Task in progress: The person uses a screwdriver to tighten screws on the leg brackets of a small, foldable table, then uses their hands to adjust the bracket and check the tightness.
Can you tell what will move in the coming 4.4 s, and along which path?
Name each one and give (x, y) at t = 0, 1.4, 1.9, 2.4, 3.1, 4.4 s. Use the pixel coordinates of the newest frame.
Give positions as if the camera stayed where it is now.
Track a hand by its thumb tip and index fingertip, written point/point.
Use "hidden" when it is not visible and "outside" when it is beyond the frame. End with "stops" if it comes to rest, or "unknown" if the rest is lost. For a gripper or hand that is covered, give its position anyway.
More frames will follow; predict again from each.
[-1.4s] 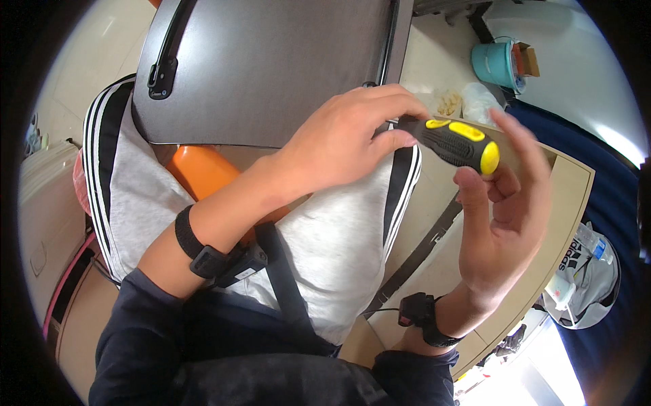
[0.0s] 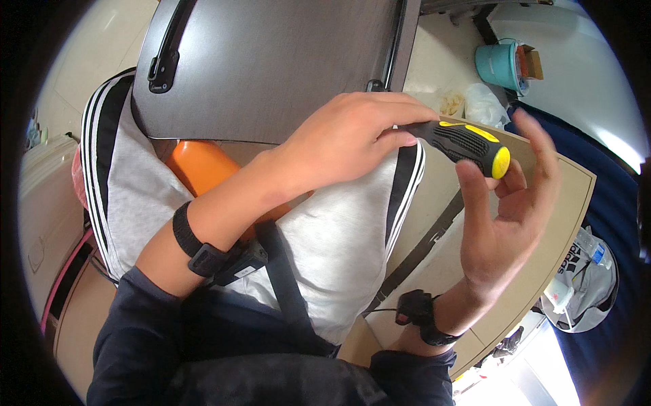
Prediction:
black and yellow screwdriver: (456, 142) (442, 148) (450, 118) (450, 119) (430, 101) (443, 111)
left hand: (413, 141)/(428, 115) (404, 152)/(425, 131) (412, 131)/(418, 102) (410, 129)/(413, 103) (399, 123)/(389, 102) (402, 128)/(412, 105)
right hand: (465, 158)/(501, 142) (452, 178)/(482, 144) (453, 142)/(491, 113) (461, 126)/(492, 127) (454, 135)/(488, 122) (456, 150)/(477, 123)

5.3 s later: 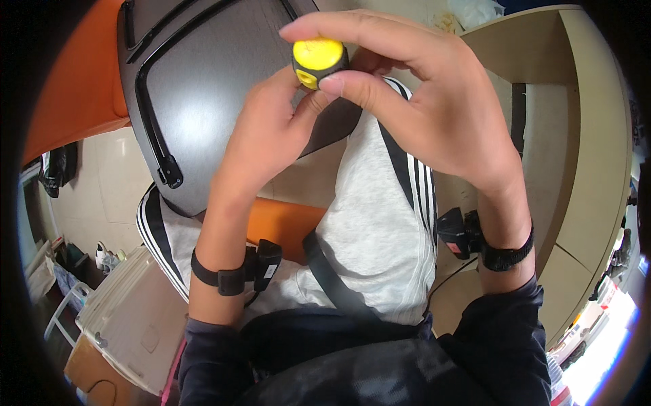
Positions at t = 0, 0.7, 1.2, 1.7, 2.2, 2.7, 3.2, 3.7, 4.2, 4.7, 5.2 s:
black and yellow screwdriver: (317, 63) (345, 63) (329, 81) (183, 103) (179, 103) (391, 181) (382, 234) (407, 235) (438, 238) (462, 204) (460, 208)
left hand: (331, 91)/(322, 77) (332, 93)/(335, 72) (325, 108)/(314, 77) (194, 108)/(206, 77) (202, 104)/(210, 78) (365, 226)/(356, 172) (373, 285)/(378, 260) (380, 288)/(382, 273) (295, 241)/(306, 239) (299, 249)/(302, 232) (295, 247)/(302, 227)
right hand: (338, 84)/(301, 22) (347, 82)/(334, 36) (319, 116)/(328, 42) (593, 270)/(594, 267) (580, 304)/(578, 306) (524, 243)/(530, 228) (396, 265)/(426, 256) (393, 273)/(413, 261) (512, 236)/(490, 193) (534, 208)/(512, 180) (533, 212)/(509, 182)

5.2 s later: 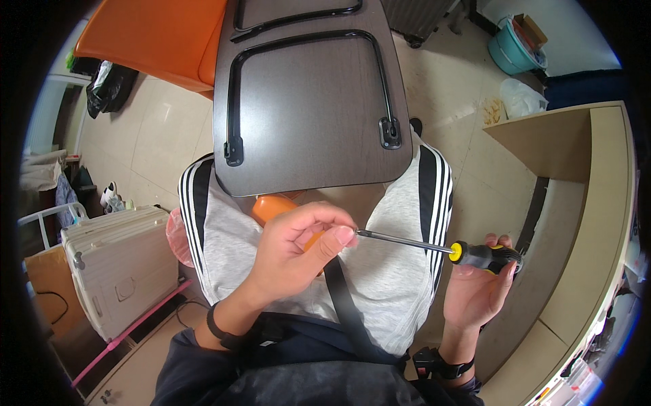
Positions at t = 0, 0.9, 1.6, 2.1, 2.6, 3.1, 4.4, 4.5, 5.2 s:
black and yellow screwdriver: (463, 254) (197, 105) (168, 120) (174, 121) (157, 143) (190, 111) (190, 117) (186, 121) (193, 124)
small dark screw: (356, 232) (247, 133) (236, 133) (238, 136) (237, 138) hidden hidden hidden hidden
left hand: (344, 235)/(352, 225) (244, 141)/(245, 132) (231, 138)/(235, 134) (231, 138)/(238, 133) (231, 141)/(235, 135) (228, 135)/(229, 130) (225, 138)/(230, 133) (221, 139)/(227, 132) (227, 138)/(234, 135)
right hand: (518, 265)/(504, 241) (150, 66)/(219, 47) (147, 114)/(172, 100) (154, 118)/(177, 98) (158, 139)/(150, 121) (145, 131)/(150, 110) (156, 134)/(154, 113) (152, 139)/(150, 120) (153, 146)/(154, 127)

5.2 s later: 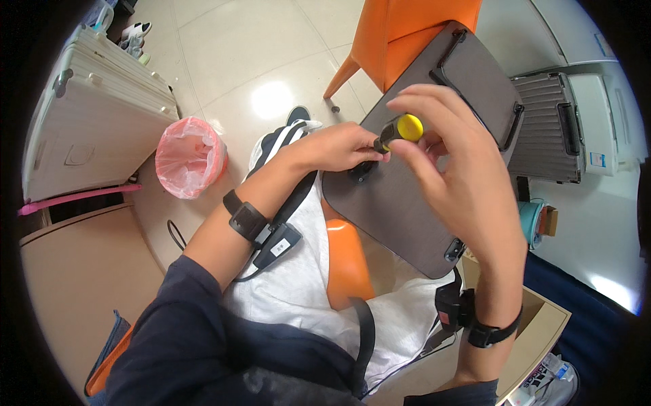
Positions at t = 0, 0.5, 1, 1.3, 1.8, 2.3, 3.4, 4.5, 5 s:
black and yellow screwdriver: (397, 133) (396, 131) (401, 130) (402, 130) (403, 137) (396, 131) (399, 123) (402, 134) (383, 127)
right hand: (401, 138)/(418, 123) (401, 136)/(410, 112) (402, 134)/(422, 108) (404, 134)/(415, 112) (402, 143)/(419, 124) (403, 142)/(409, 115) (401, 127)/(414, 109) (388, 137)/(416, 125) (398, 135)/(394, 104)

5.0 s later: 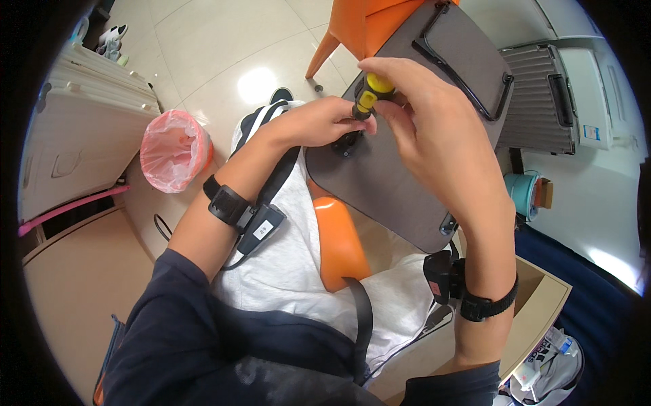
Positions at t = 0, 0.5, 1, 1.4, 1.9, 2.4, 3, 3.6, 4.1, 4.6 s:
black and yellow screwdriver: (369, 95) (371, 90) (364, 96) (383, 95) (373, 87) (391, 93) (383, 94) (379, 88) (395, 105) (388, 100)
right hand: (384, 99)/(377, 66) (363, 98)/(382, 72) (356, 109)/(372, 80) (379, 99)/(403, 88) (356, 100)/(379, 73) (374, 95)/(411, 85) (368, 98)/(403, 87) (360, 98)/(385, 67) (382, 105)/(416, 94) (369, 107)/(399, 91)

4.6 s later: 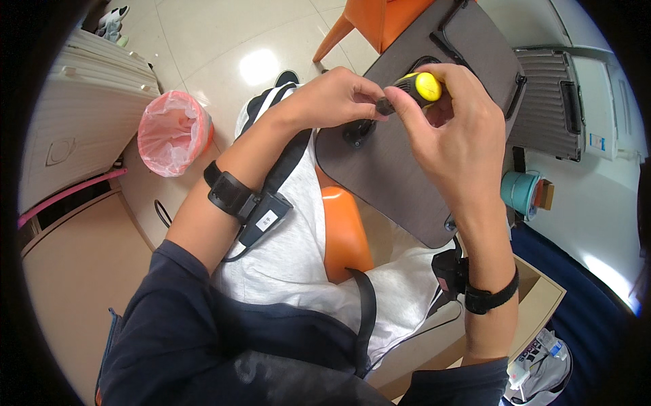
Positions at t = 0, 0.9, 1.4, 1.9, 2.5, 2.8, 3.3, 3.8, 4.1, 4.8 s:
black and yellow screwdriver: (409, 92) (405, 99) (454, 194) (426, 346) (409, 291) (405, 280) (414, 282) (443, 313) (446, 315) (444, 326)
left hand: (382, 117)/(382, 107) (372, 115)/(377, 111) (381, 141)/(389, 137) (401, 324)/(400, 318) (398, 291)/(387, 291) (388, 281)/(379, 283) (397, 286)/(387, 288) (414, 319)/(426, 311) (414, 331)/(427, 325) (409, 343)/(402, 339)
right hand: (393, 99)/(426, 85) (387, 95)/(429, 92) (492, 244)/(523, 223) (440, 364)/(439, 355) outside outside outside/(464, 405) (425, 350)/(424, 346) (410, 336)/(420, 322) (439, 340)/(432, 315)

